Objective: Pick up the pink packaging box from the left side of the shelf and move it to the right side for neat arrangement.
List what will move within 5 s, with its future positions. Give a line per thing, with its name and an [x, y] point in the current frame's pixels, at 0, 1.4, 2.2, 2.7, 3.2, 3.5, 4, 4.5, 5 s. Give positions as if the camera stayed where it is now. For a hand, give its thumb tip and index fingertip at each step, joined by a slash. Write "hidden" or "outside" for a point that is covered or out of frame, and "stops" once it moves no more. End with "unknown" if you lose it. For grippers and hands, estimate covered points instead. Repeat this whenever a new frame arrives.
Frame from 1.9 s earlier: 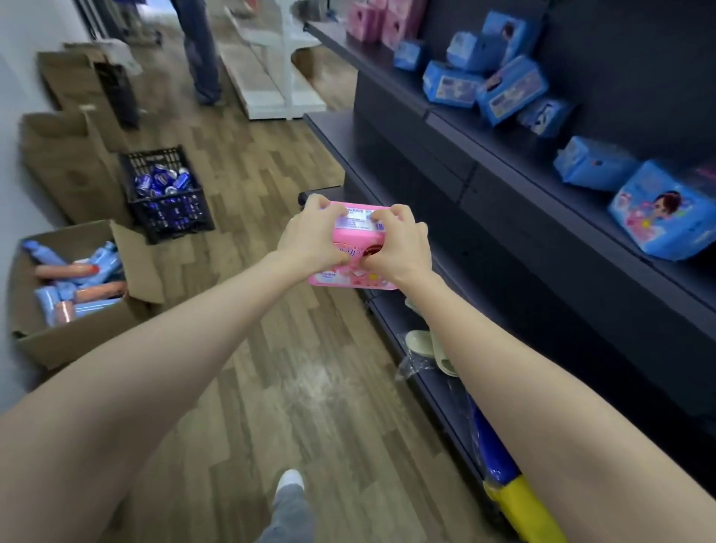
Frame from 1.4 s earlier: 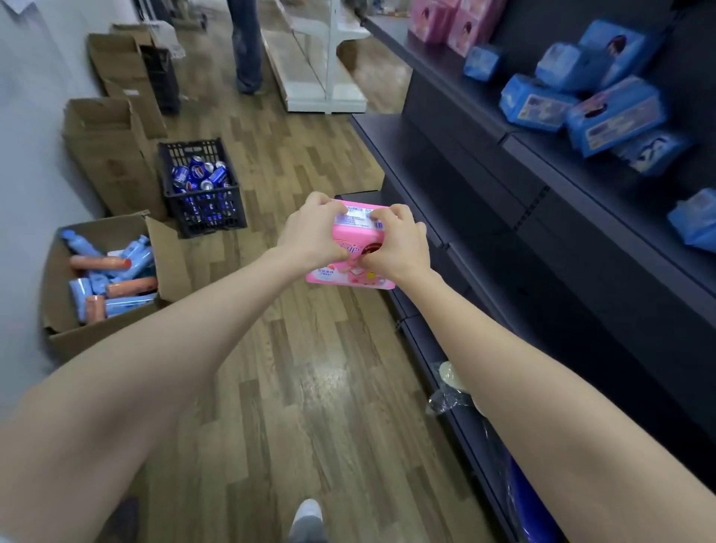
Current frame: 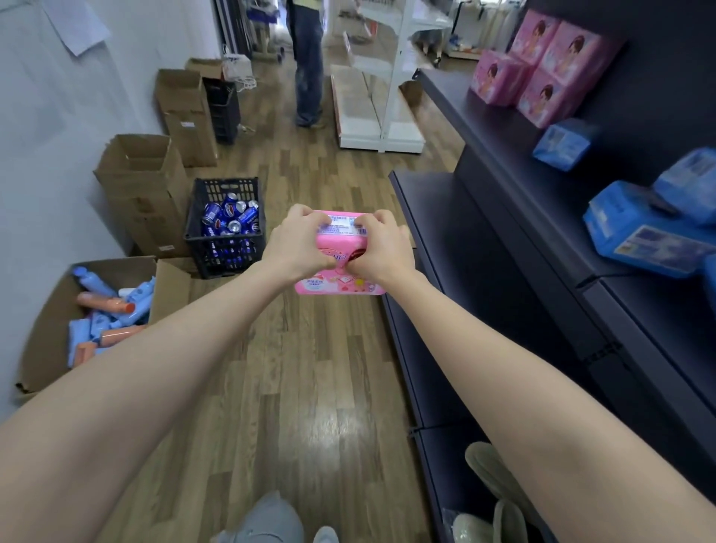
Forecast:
pink sanitary pad pack: [340, 253] [292, 143] [337, 100] [379, 62] [424, 55] [446, 61] [477, 77] [498, 93] [508, 96]
left hand: [337, 261]/[327, 217] [288, 143]/[284, 118] [335, 99]/[332, 79] [375, 64]/[376, 43] [417, 58]/[424, 40] [440, 61]/[449, 43] [470, 75]/[486, 59] [491, 89]/[511, 75] [500, 91]/[523, 78]
right hand: [342, 260]/[357, 220] [295, 144]/[305, 123] [343, 103]/[349, 86] [383, 68]/[393, 49] [427, 61]/[439, 44] [448, 64]/[464, 48] [476, 79]/[500, 63] [499, 93]/[525, 79] [508, 96]/[533, 80]

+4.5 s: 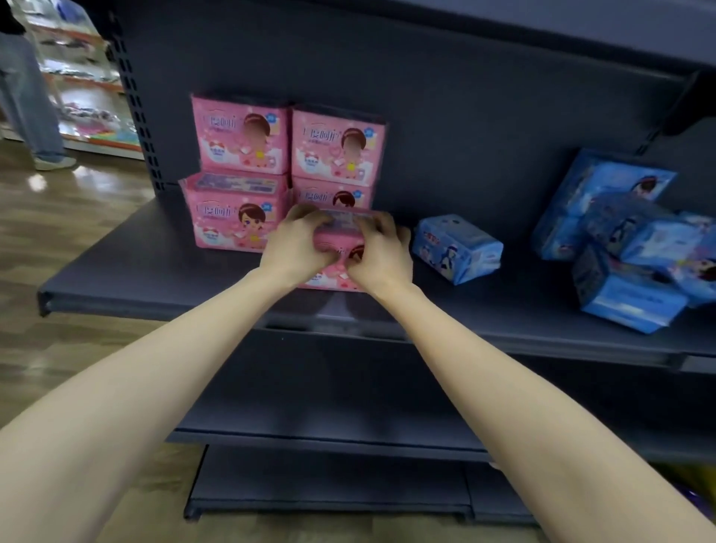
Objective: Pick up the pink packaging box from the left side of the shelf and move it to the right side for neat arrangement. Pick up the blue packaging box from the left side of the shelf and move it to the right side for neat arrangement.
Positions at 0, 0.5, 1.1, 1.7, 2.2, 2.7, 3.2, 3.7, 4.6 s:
pink sanitary pad pack: [337, 250] [337, 240] [327, 229] [326, 224] [329, 223] [331, 222] [331, 222] [331, 222] hidden
left hand: [334, 254]/[331, 218] [327, 243]/[337, 209] [317, 232]/[324, 201] [318, 226]/[322, 191] [320, 227]/[323, 193] [330, 245]/[340, 213] [399, 284]/[405, 259] [541, 323]/[548, 297] outside
right hand: [353, 252]/[358, 214] [346, 242]/[353, 206] [340, 231]/[343, 198] [339, 221]/[341, 194] [335, 227]/[342, 192] [346, 245]/[352, 216] [413, 290]/[419, 266] [569, 330]/[573, 303] outside

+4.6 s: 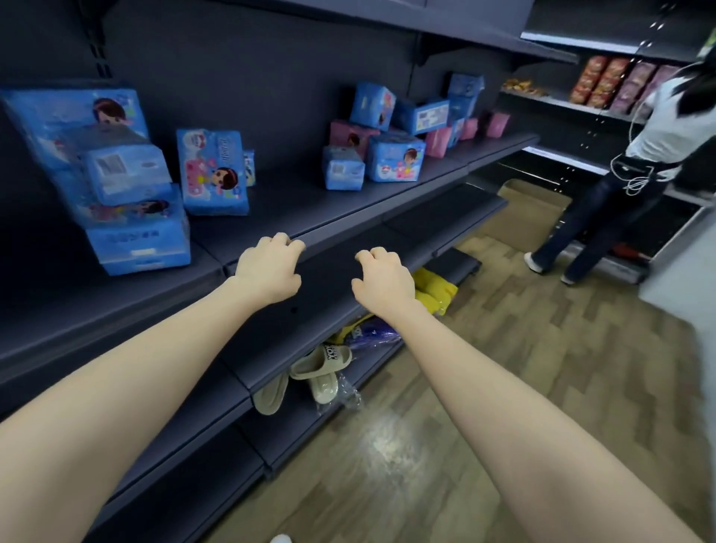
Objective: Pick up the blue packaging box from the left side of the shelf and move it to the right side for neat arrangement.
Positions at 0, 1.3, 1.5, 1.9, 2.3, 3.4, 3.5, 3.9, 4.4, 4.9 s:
small light blue pack: [343, 168] [343, 168] [347, 164] [340, 167] [308, 161] [282, 167] stops
blue sanitary pad pack: [395, 157] [395, 157] [395, 157] [395, 157] [395, 157] [389, 162] [391, 162] [388, 163] [356, 157] [324, 165]
left hand: [295, 269]/[300, 242] [372, 174]/[374, 160] [356, 171]/[356, 153] [338, 181]/[329, 152] [310, 174]/[298, 145] [384, 154]/[376, 127] [393, 154]/[383, 126] [395, 160]/[382, 135] [363, 157]/[349, 132] [334, 154]/[317, 131]
right hand: [359, 275]/[360, 253] [397, 187]/[402, 175] [377, 179]/[380, 164] [347, 176]/[346, 152] [315, 171]/[306, 149] [399, 136]/[398, 125] [404, 137]/[405, 130] [402, 159]/[404, 143] [369, 153]/[369, 133] [336, 151]/[336, 134]

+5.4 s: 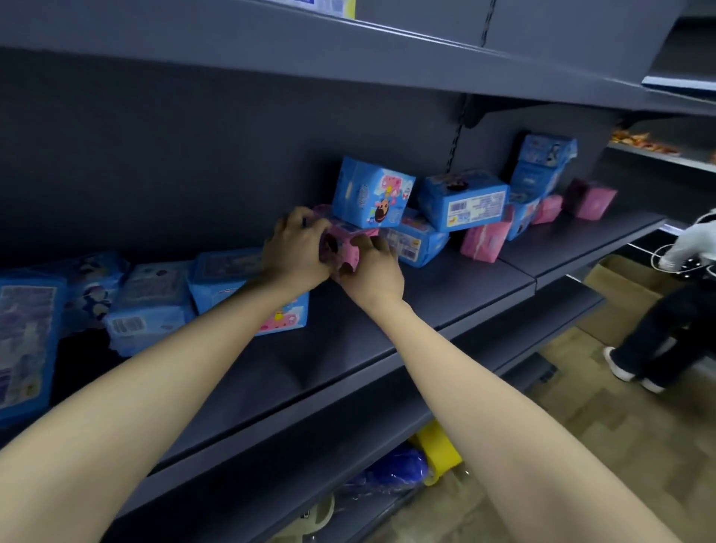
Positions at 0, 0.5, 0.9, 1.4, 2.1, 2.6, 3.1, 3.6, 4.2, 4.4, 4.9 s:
blue sanitary pad pack: [373, 194] [377, 194] [373, 191] [370, 191] [393, 194] [451, 234] [475, 259] stops
left hand: [333, 260]/[326, 224] [381, 228]/[367, 187] [384, 221]/[352, 170] [374, 220]/[349, 170] [384, 228]/[370, 170] [439, 261]/[437, 209] [463, 269]/[450, 227] [432, 235]/[423, 193] [344, 245]/[321, 211] [338, 248]/[319, 213] [356, 252]/[324, 236]
right hand: [342, 264]/[356, 236] [397, 225]/[411, 195] [384, 221]/[414, 178] [375, 214]/[404, 183] [400, 226]/[435, 179] [456, 260]/[481, 223] [482, 268]/[500, 240] [457, 238]/[456, 214] [348, 252]/[351, 219] [339, 250]/[346, 221] [359, 242]/[375, 221]

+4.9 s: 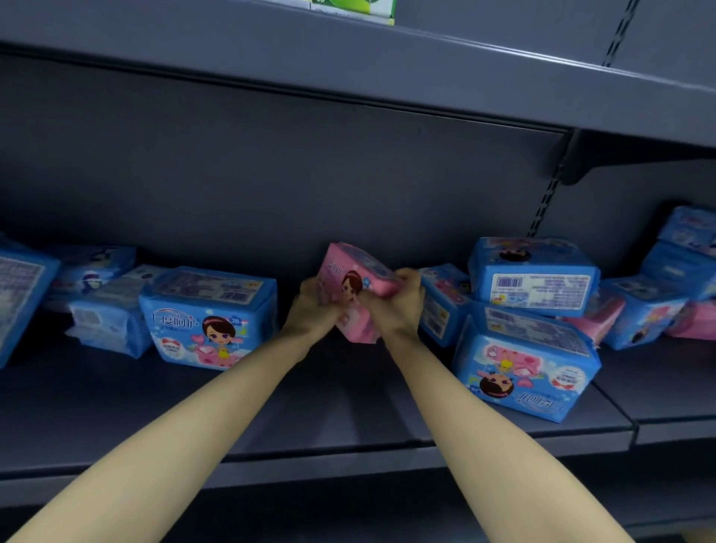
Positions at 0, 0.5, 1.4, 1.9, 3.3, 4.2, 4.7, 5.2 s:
pink sanitary pad pack: [358, 292] [370, 325] [374, 326] [370, 335] [352, 365] outside outside hidden
left hand: [350, 305]/[325, 278] [335, 313]/[302, 260] [379, 336]/[369, 282] [368, 341]/[364, 297] [350, 365]/[345, 308] [172, 538]/[173, 432] outside unknown
right hand: [359, 295]/[391, 275] [376, 335]/[402, 300] [374, 329]/[385, 286] [379, 335]/[382, 297] [371, 358]/[373, 311] [222, 525]/[225, 445] outside unknown

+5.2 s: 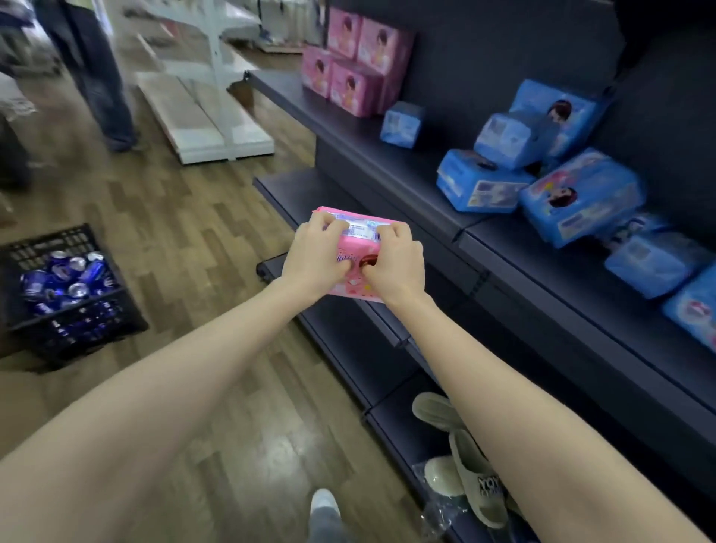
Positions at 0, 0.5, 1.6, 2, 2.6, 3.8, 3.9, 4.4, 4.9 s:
pink sanitary pad pack: [356, 254] [279, 199] [206, 131] [216, 117] [282, 72] [315, 25] [316, 24] [324, 28] [324, 31]
left hand: [347, 259]/[342, 226] [271, 202]/[257, 170] [200, 130]/[190, 107] [209, 116]/[203, 95] [276, 72]/[275, 52] [311, 16]/outside [313, 15]/outside [318, 24]/[326, 3] [317, 31]/[329, 8]
right hand: [371, 258]/[378, 236] [293, 198]/[294, 181] [215, 131]/[221, 119] [225, 116]/[230, 105] [290, 73]/[297, 59] [319, 11]/outside [321, 11]/outside [330, 30]/[338, 8] [333, 37]/[337, 10]

